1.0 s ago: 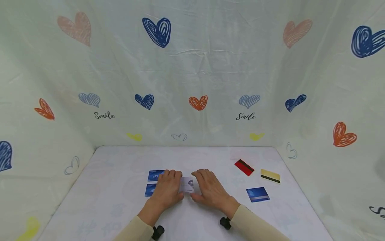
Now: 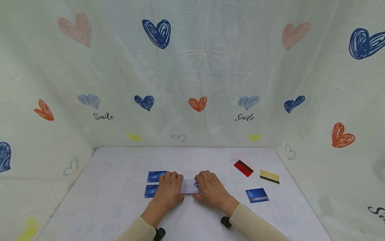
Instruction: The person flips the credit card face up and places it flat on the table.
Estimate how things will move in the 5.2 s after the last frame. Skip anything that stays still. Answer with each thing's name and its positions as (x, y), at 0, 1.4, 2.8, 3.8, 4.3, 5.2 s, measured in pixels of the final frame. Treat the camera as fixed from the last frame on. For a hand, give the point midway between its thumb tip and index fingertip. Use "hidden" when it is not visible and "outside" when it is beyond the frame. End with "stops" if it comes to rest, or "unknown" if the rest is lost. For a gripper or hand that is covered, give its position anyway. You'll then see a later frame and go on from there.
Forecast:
white card: (189, 186) (190, 186) (186, 184) (179, 176) stops
left hand: (181, 188) (180, 189) (185, 201) (180, 191) unknown
right hand: (193, 188) (194, 189) (189, 197) unknown

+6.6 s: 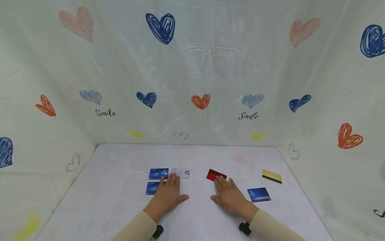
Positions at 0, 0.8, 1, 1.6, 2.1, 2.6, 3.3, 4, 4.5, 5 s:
red VIP card: (217, 176) (201, 188) (198, 190) (192, 193) (191, 193) (191, 193) (191, 193) (191, 189) stops
left hand: (182, 189) (194, 204) unknown
right hand: (212, 191) (198, 207) (195, 208) (198, 197) (195, 195) (195, 196) (195, 195) (194, 193) (193, 193) (191, 191)

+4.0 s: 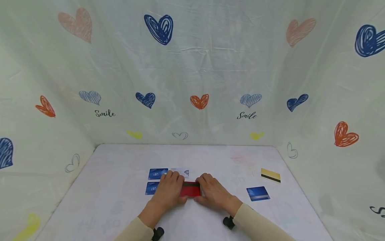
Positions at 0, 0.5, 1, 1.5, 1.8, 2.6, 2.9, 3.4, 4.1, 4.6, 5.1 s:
left hand: (183, 190) (188, 189) (188, 189) (190, 189) (185, 188) (184, 193) (181, 192) (180, 191) (180, 191) (183, 196) (188, 203)

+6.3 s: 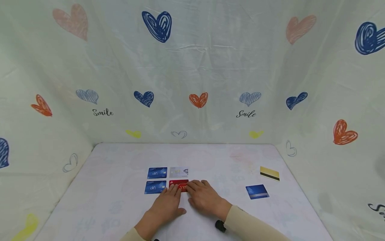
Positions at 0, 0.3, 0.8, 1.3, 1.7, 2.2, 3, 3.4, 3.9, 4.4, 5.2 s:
blue VIP card: (257, 191) (257, 191) (257, 191) (257, 191) (256, 191) (249, 187) (219, 185) (211, 185) (207, 186) stops
right hand: (185, 197) (184, 197) (188, 196) (220, 195) (248, 198) (244, 194) (216, 191) (208, 191) (204, 192) (205, 193) (210, 187)

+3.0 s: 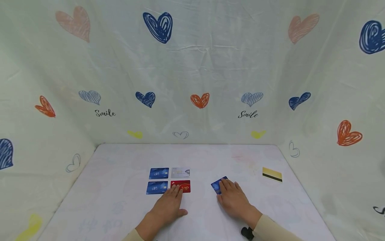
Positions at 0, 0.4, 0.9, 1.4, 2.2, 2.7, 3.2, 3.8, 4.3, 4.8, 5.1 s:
blue VIP card: (221, 185) (213, 186) (209, 187) (207, 186) (208, 186) (208, 186) (208, 186) (207, 182) stops
left hand: (182, 205) (185, 205) (205, 205) (205, 201) (201, 190) (201, 190) (200, 188) (203, 183) (204, 181) (202, 183) (200, 185)
right hand: (218, 191) (210, 192) (205, 193) (206, 193) (211, 188) (212, 188) (212, 188) (208, 186) (205, 184) stops

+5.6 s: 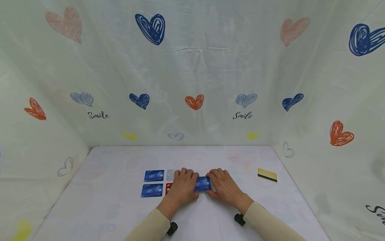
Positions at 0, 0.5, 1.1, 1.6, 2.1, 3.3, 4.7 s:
blue VIP card: (202, 183) (203, 183) (203, 182) (203, 181) (200, 177) (199, 174) (199, 174)
gold card with black stripe: (268, 175) (268, 175) (268, 175) (268, 175) (268, 175) (268, 175) (241, 177)
left hand: (196, 186) (195, 185) (194, 184) (197, 190) (202, 196) stops
right hand: (205, 186) (207, 184) (207, 183) (209, 187) (205, 189) (215, 183) (240, 189)

